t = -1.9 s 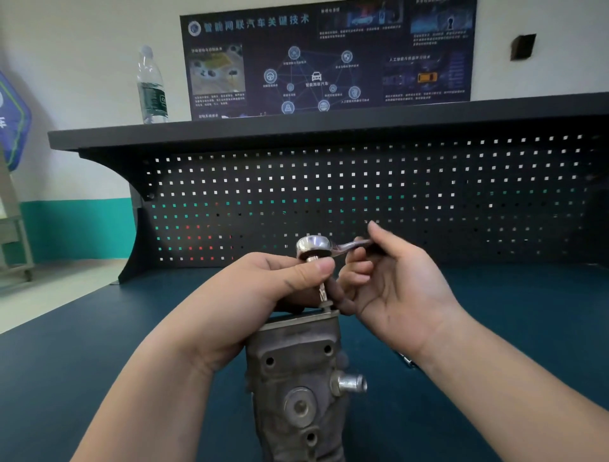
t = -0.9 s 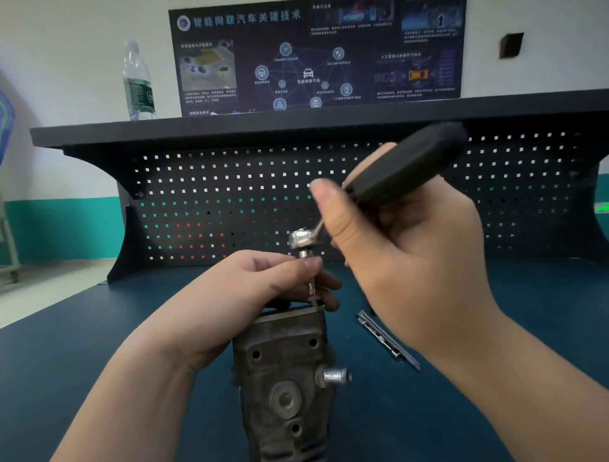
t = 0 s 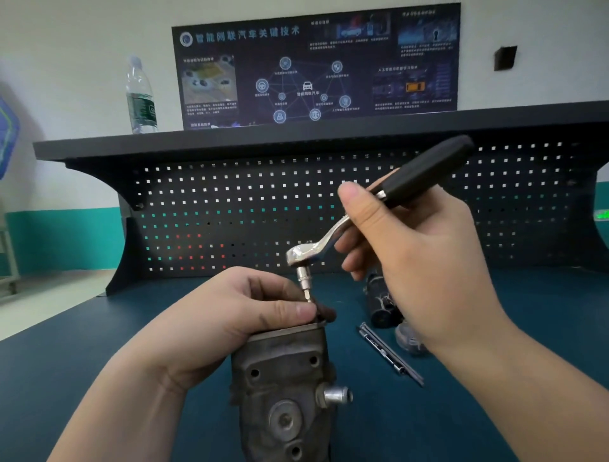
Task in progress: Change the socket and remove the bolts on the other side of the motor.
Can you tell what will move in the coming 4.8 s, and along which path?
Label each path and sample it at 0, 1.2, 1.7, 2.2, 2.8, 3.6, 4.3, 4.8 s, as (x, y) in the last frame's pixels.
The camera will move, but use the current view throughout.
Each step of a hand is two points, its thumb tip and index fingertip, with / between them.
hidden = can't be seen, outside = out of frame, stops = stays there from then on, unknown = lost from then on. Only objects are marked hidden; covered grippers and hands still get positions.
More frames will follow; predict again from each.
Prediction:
ratchet wrench with black handle: (379, 197) (362, 269) (410, 260) (439, 322) (446, 216) (413, 209) (397, 218) (404, 211)
gray metal motor assembly: (284, 395) (285, 395) (283, 403) (283, 407) (290, 421) (294, 425) (280, 432) (278, 432)
small metal bolt: (315, 312) (302, 286) hidden hidden (441, 352) stops
left hand: (316, 319)/(330, 316) (304, 271)/(320, 302) (310, 268)/(311, 318) (311, 325)/(324, 326) (350, 247)/(340, 311) (386, 355)/(383, 295) (284, 293)/(332, 300) (301, 294)/(331, 303)
right hand: (345, 189)/(351, 217) (301, 273)/(308, 274) (354, 283)/(363, 280) (432, 360)/(451, 340) (424, 167)/(426, 224) (390, 193)/(389, 218) (370, 189)/(384, 225) (377, 180)/(392, 211)

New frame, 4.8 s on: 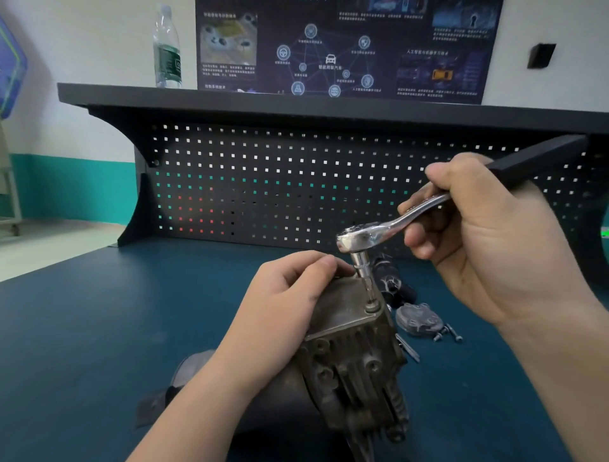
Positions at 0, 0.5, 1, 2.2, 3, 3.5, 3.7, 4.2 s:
ratchet wrench with black handle: (449, 194) (468, 202) (461, 197) (428, 209) (428, 202) (414, 212) (468, 209) (459, 204)
gray metal motor assembly: (304, 376) (291, 382) (283, 396) (290, 381) (291, 379) (290, 380) (293, 378) (283, 386)
left hand: (335, 261)/(361, 273) (371, 315)/(397, 279) (373, 305)/(402, 296) (366, 275)/(394, 284) (360, 282)/(386, 276) (364, 280)/(389, 283) (369, 276)/(386, 290) (377, 290)/(395, 291)
right hand: (425, 163)/(440, 193) (429, 169)/(453, 214) (408, 171)/(440, 210) (410, 193)/(403, 215) (408, 171)/(406, 187) (398, 186)/(401, 200) (435, 163)/(453, 178) (458, 177)/(466, 191)

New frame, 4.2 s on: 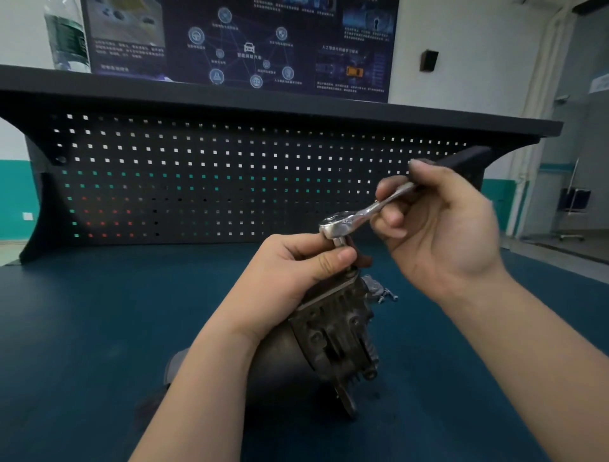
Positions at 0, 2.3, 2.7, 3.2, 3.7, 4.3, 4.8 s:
ratchet wrench with black handle: (406, 187) (431, 196) (391, 194) (453, 219) (406, 196) (428, 195) (421, 228)
gray metal motor assembly: (290, 348) (304, 347) (299, 348) (300, 345) (297, 346) stops
left hand: (357, 258)/(367, 257) (359, 238)/(372, 271) (358, 235)/(369, 265) (369, 242)/(379, 265) (361, 240)/(369, 271) (368, 241)/(372, 268) (362, 240)/(378, 254)
right hand: (404, 166)/(411, 177) (411, 173)/(423, 188) (385, 166)/(394, 182) (444, 180)/(466, 184) (411, 165)/(405, 183) (440, 162)/(423, 182) (407, 205)/(419, 199)

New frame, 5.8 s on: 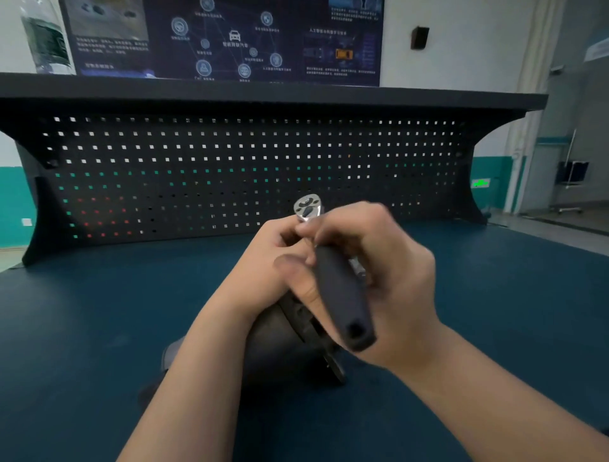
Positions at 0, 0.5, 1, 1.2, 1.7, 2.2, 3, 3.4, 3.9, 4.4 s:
ratchet wrench with black handle: (328, 259) (349, 177) (392, 230) (399, 176) (404, 184) (394, 173) (414, 207) (344, 178) (381, 225) (354, 184)
left hand: (336, 247)/(349, 242) (331, 220)/(346, 236) (337, 228)/(352, 232) (335, 223)/(345, 247) (335, 221)/(344, 246) (332, 220)/(350, 235) (341, 227)/(351, 237) (332, 215)/(345, 244) (339, 232)/(341, 247) (334, 217)/(348, 241)
right hand: (296, 246)/(319, 235) (352, 149)/(350, 169) (371, 198)/(389, 203) (396, 146)/(399, 164) (418, 159)/(393, 178) (412, 144)/(392, 166) (403, 185)/(403, 194) (351, 150)/(341, 170) (351, 207)/(347, 215) (363, 159)/(347, 171)

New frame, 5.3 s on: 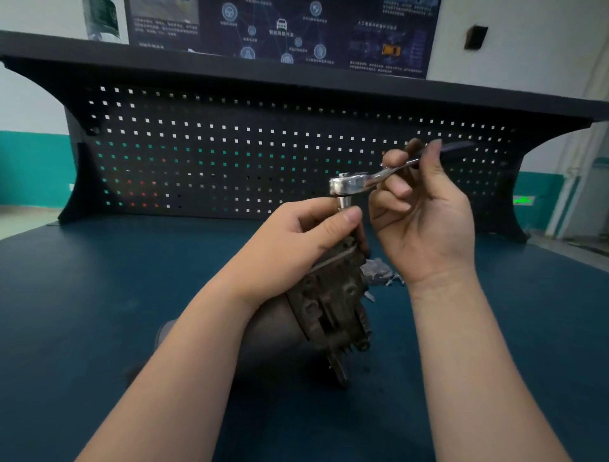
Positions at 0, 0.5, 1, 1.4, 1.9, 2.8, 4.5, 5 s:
ratchet wrench with black handle: (409, 163) (390, 163) (451, 162) (419, 152) (424, 158) (403, 155) (424, 162) (461, 165)
left hand: (360, 209)/(367, 240) (350, 200)/(369, 226) (352, 205)/(363, 238) (356, 197)/(366, 235) (358, 204)/(370, 237) (358, 214)/(373, 231) (369, 215)/(373, 235) (353, 239)/(364, 237)
right hand: (424, 143)/(407, 146) (407, 141)/(383, 156) (447, 132)/(447, 141) (438, 127)/(411, 136) (448, 130)/(420, 142) (423, 129)/(398, 144) (455, 131)/(423, 155) (482, 140)/(449, 146)

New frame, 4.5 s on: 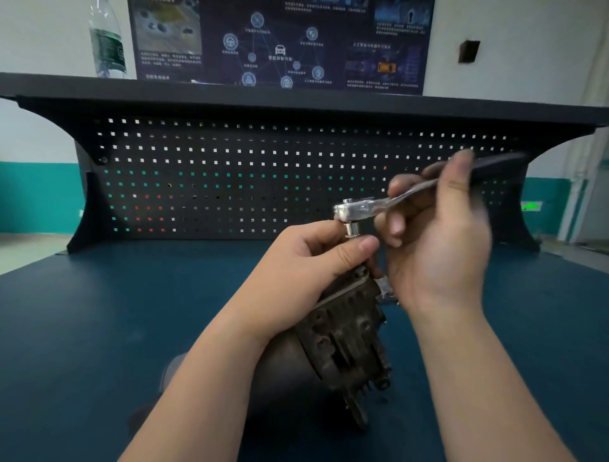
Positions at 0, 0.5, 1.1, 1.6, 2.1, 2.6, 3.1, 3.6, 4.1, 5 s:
ratchet wrench with black handle: (430, 183) (471, 188) (422, 209) (405, 243) (441, 245) (405, 276) (424, 250) (399, 232) (372, 222) (386, 226)
gray metal motor assembly: (295, 348) (292, 344) (295, 340) (294, 343) (298, 341) (305, 358) (287, 333) (265, 326) (265, 327) (312, 337)
small metal bolt: (360, 271) (350, 259) (340, 247) (348, 243) hidden hidden hidden hidden hidden hidden
left hand: (377, 241)/(382, 262) (361, 265)/(372, 261) (346, 224)/(342, 257) (351, 223)/(342, 260) (367, 270)/(376, 262) (380, 284)/(384, 280) (337, 243)/(334, 245) (332, 274)/(336, 219) (342, 313)/(336, 227) (364, 282)/(337, 250)
right hand: (460, 151)/(429, 177) (492, 163)/(457, 169) (386, 187)/(395, 193) (346, 264)/(344, 246) (412, 250)/(417, 255) (390, 281)/(406, 291) (448, 221)/(406, 246) (409, 207)/(401, 224) (379, 199)/(374, 217) (392, 202)/(362, 222)

